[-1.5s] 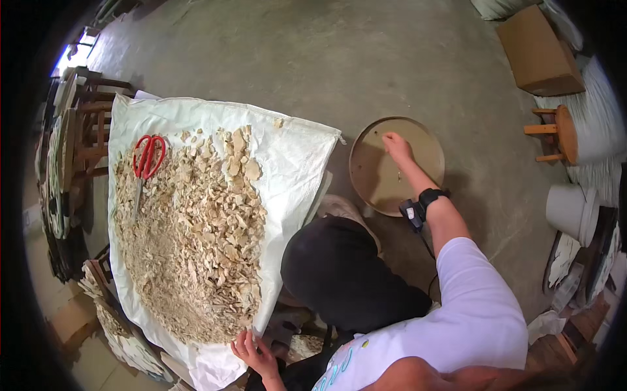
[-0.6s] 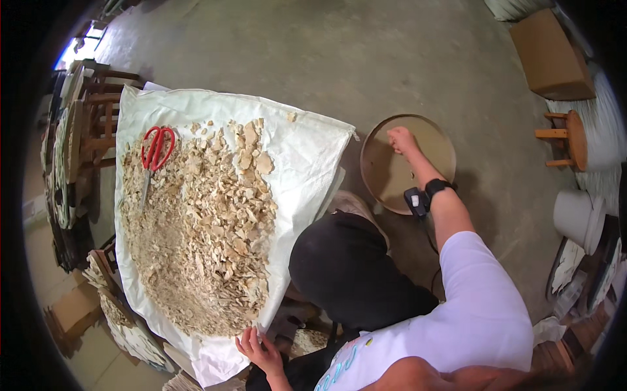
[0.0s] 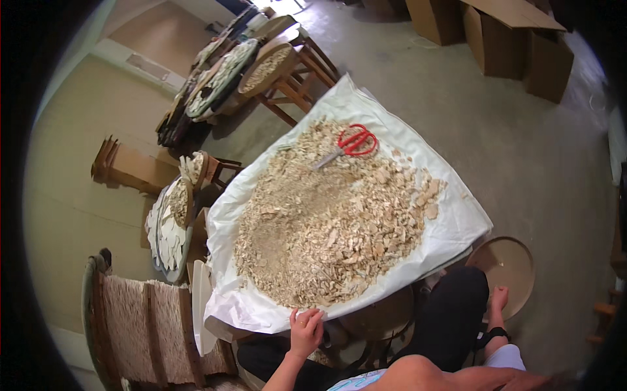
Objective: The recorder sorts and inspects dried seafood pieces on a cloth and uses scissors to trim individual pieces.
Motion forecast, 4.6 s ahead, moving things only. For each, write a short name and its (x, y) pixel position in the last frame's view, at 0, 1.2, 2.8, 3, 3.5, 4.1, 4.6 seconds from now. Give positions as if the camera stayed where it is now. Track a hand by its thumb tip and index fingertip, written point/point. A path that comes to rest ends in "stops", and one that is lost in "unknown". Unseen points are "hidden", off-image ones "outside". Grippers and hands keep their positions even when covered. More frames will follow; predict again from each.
small bunch of pale dried seafood pieces: hidden (366, 327) (452, 302) (542, 303) (475, 303) (450, 326) (401, 331)
small dried seafood sliver: hidden hidden (362, 316) (433, 321) (409, 320) (382, 317) hidden
left hand: (319, 323)/(321, 314) (367, 302)/(384, 298) (352, 307)/(370, 300) (426, 304)/(449, 296) (462, 314)/(461, 300) (375, 311)/(382, 305) (394, 335)/(401, 323)
right hand: (495, 289)/(497, 287) (373, 329)/(370, 320) (457, 303)/(447, 286) (550, 302)/(549, 280) (483, 304)/(479, 281) (451, 320)/(440, 328) (413, 324)/(396, 322)

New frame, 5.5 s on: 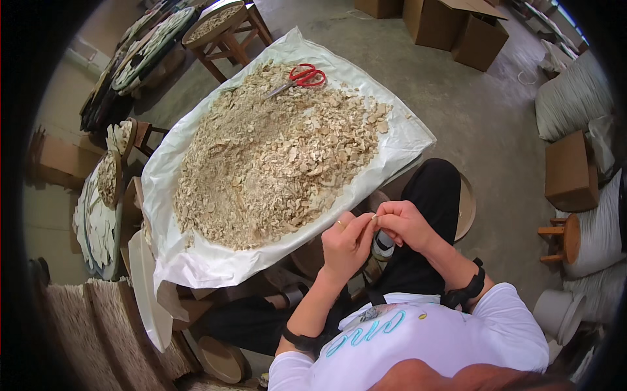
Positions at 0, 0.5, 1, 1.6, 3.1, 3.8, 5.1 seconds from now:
small bunch of pale dried seafood pieces: (374, 217) (398, 215) (442, 201) (469, 192) hidden hidden hidden
pale dried seafood piece: hidden hidden hidden hidden (320, 172) (322, 109) (318, 219)
left hand: (373, 220)/(371, 216) (349, 216)/(357, 217) (363, 220)/(369, 222) (325, 211)/(340, 207) (353, 230)/(357, 217) (369, 232)/(367, 199) (313, 223)/(316, 219)
right hand: (379, 221)/(379, 228) (405, 211)/(403, 226) (375, 220)/(372, 217) (471, 193)/(469, 194) (327, 170)/(321, 170) (331, 113)/(322, 119) (322, 212)/(322, 217)

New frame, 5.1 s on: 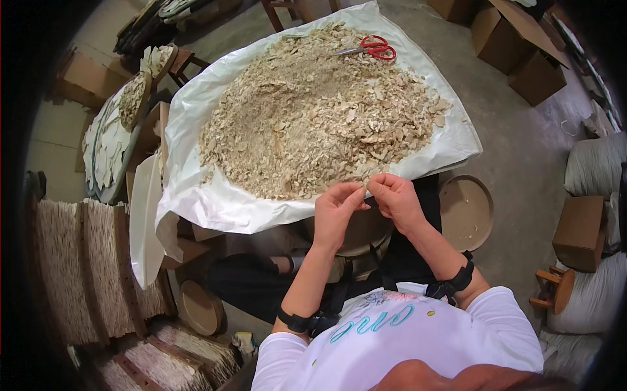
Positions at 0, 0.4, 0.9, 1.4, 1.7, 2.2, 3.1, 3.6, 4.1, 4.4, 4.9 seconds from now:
pale dried seafood piece: (364, 187) (358, 196) (336, 205) (351, 207) (320, 220) hidden hidden hidden hidden hidden hidden
pale dried seafood piece: hidden hidden hidden hidden hidden hidden (379, 225) (351, 201) (354, 199) (356, 200) (357, 202)
left hand: (359, 189)/(362, 187) (349, 197)/(357, 195) (330, 202)/(335, 202) (345, 203)/(356, 199) (311, 220)/(321, 216) (232, 317)/(238, 313) (374, 224)/(377, 227) (346, 201)/(350, 200) (349, 202)/(353, 202) stops
right hand: (372, 182)/(369, 187) (367, 189)/(363, 199) (381, 197)/(378, 205) (366, 211)/(361, 209) (377, 199)/(369, 203) (363, 182)/(360, 188) (371, 149)/(370, 147) (362, 178)/(359, 182) (362, 193)/(357, 196) (362, 196)/(357, 199) (372, 192)/(361, 199)

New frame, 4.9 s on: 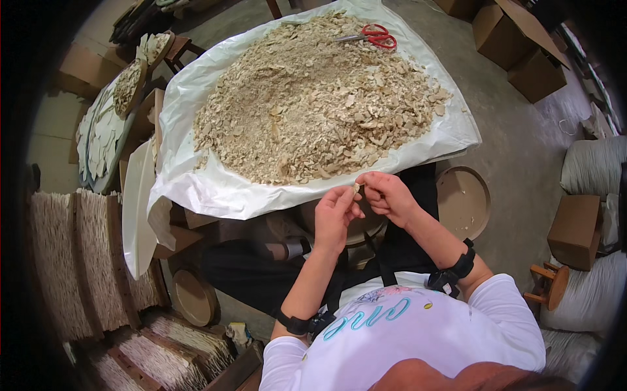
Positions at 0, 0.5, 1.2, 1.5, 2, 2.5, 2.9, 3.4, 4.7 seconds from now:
pale dried seafood piece: (356, 188) (349, 187) (345, 206) (334, 204) (314, 201) (309, 222) (367, 213) (469, 203) hidden
left hand: (349, 191)/(352, 189) (341, 189)/(344, 183) (337, 190)/(347, 186) (316, 187)/(323, 190) (310, 205)/(308, 183) (305, 221)/(305, 210) (368, 219)/(369, 207) (333, 204)/(335, 197) (334, 195)/(339, 192)
right hand: (371, 177)/(359, 184) (390, 161)/(362, 162) (361, 188)/(351, 171) (445, 122)/(444, 113) (412, 136)/(409, 129) (383, 168)/(378, 162) (369, 201)/(356, 211) (470, 194)/(464, 192) (426, 110)/(424, 102)

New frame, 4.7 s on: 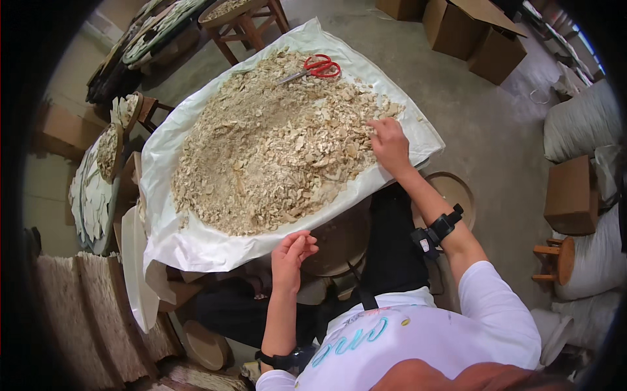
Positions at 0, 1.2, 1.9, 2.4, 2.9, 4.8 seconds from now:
tan dried seafood piece: hidden hidden hidden (378, 146) (375, 138) (340, 182)
left hand: (301, 237)/(307, 233) (318, 220)/(329, 215) (302, 235)/(311, 231) (304, 237)/(312, 233) (321, 217)/(328, 211) (333, 189)/(335, 185)
right hand: (379, 132)/(375, 124) (348, 192)/(340, 192) (448, 194)/(447, 188) (383, 152)/(381, 147) (380, 134)/(377, 136) (352, 183)/(349, 178)

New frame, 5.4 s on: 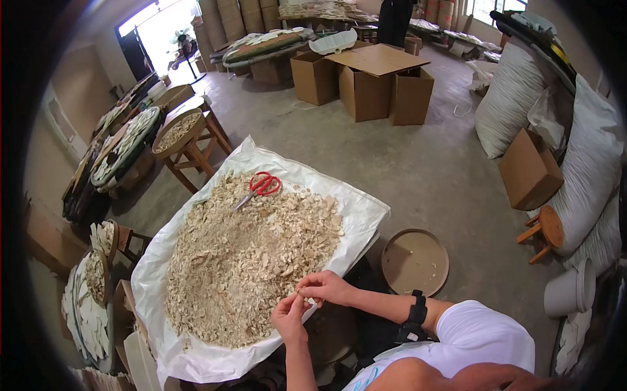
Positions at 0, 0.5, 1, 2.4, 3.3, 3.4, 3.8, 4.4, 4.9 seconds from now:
tan dried seafood piece: (298, 291) (377, 255) (369, 260) (350, 212) hidden hidden hidden hidden hidden
left hand: (298, 295)/(298, 292) (292, 305)/(295, 301) (296, 311)/(298, 308) (301, 311)/(307, 312) (379, 280)/(373, 271) (382, 274)/(379, 274) (386, 273)/(388, 272) (395, 280)/(402, 276) (400, 278)/(411, 278)
right hand: (302, 291)/(299, 291) (379, 248)/(380, 256) (371, 254)/(364, 253) (355, 210)/(356, 213) (294, 185)/(296, 197) (293, 187)/(296, 199) (294, 211)/(305, 212) (301, 237)/(313, 236) (304, 259)/(313, 256)

